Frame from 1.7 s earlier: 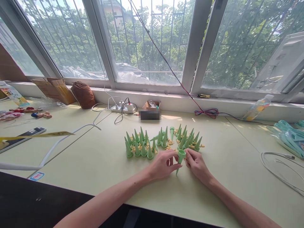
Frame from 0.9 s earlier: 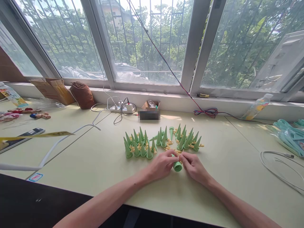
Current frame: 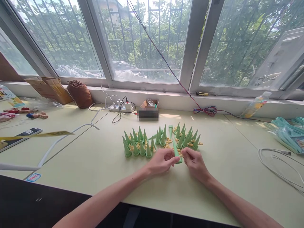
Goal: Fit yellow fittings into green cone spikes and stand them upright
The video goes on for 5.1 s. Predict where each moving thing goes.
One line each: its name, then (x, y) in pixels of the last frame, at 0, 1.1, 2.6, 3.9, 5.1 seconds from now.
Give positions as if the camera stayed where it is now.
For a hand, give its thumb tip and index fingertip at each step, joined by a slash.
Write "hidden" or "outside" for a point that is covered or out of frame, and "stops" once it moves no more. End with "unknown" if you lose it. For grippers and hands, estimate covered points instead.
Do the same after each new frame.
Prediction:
green cone spike: (177, 153) (179, 152) (180, 162) (180, 161) (177, 155)
left hand: (181, 158)/(172, 164) (175, 156)/(176, 150) (180, 162)/(177, 154) (175, 159)/(183, 158) (181, 156)/(174, 165)

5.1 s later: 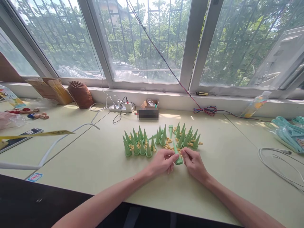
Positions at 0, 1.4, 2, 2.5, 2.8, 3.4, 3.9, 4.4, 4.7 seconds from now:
green cone spike: (177, 155) (180, 154) (180, 161) (178, 159) (180, 158) (180, 160) (179, 154) (178, 157) (177, 154)
left hand: (181, 155)/(174, 164) (177, 149)/(178, 166) (180, 155)/(175, 164) (181, 160)/(179, 153) (180, 162)/(182, 156) (174, 159)/(183, 157) (175, 154)/(179, 149) (179, 151)/(176, 166) (180, 156)/(175, 165)

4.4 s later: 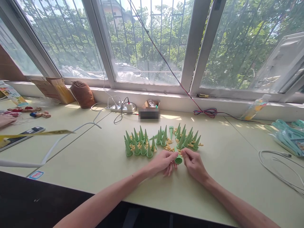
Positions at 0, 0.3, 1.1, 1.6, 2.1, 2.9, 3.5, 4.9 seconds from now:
left hand: (180, 151)/(176, 167) (181, 157)/(175, 166) (179, 160)/(181, 155) (176, 146)/(177, 167) (179, 152)/(177, 167) (183, 165)/(177, 159) (183, 169)/(183, 157) (173, 154)/(179, 151)

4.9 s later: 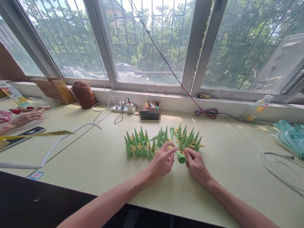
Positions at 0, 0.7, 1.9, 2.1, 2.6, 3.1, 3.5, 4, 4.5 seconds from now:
left hand: (174, 155)/(180, 152) (182, 160)/(175, 167) (180, 163)/(183, 159) (180, 162)/(183, 158) (179, 150)/(178, 167) (181, 156)/(178, 169) (183, 168)/(175, 166) (184, 169)/(174, 163) (182, 166)/(180, 160)

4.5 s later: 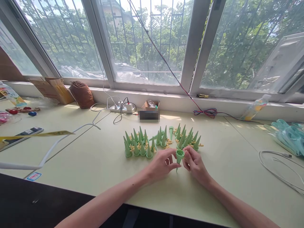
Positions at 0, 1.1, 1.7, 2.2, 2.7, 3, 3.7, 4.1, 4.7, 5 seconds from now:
left hand: (181, 166)/(179, 159) (173, 158)/(181, 159) (171, 157)/(173, 157) (177, 149)/(175, 161) (181, 156)/(175, 164) (181, 158)/(174, 165) (181, 164)/(172, 165) (181, 165)/(178, 161) (175, 149)/(174, 158) (175, 146)/(174, 167)
right hand: (185, 150)/(185, 157) (179, 153)/(182, 161) (182, 151)/(183, 158) (182, 151)/(183, 158) (181, 153)/(182, 158) (181, 153)/(183, 158) (181, 153)/(183, 159) (181, 152)/(183, 159) (185, 149)/(186, 155) (184, 150)/(185, 156)

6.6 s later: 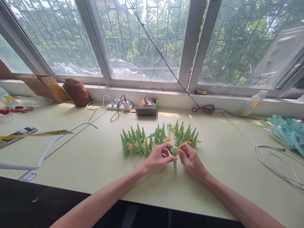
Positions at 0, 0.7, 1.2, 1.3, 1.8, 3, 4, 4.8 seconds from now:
green cone spike: (174, 159) (177, 154) (178, 156) (177, 157) (178, 151) (178, 156) (179, 160) (179, 154)
left hand: (178, 158)/(174, 150) (178, 159)/(179, 150) (173, 156)/(181, 156) (173, 156)/(179, 158) (173, 145)/(171, 153) (175, 156)/(180, 155) (179, 155)/(174, 161) (179, 158)/(181, 152)

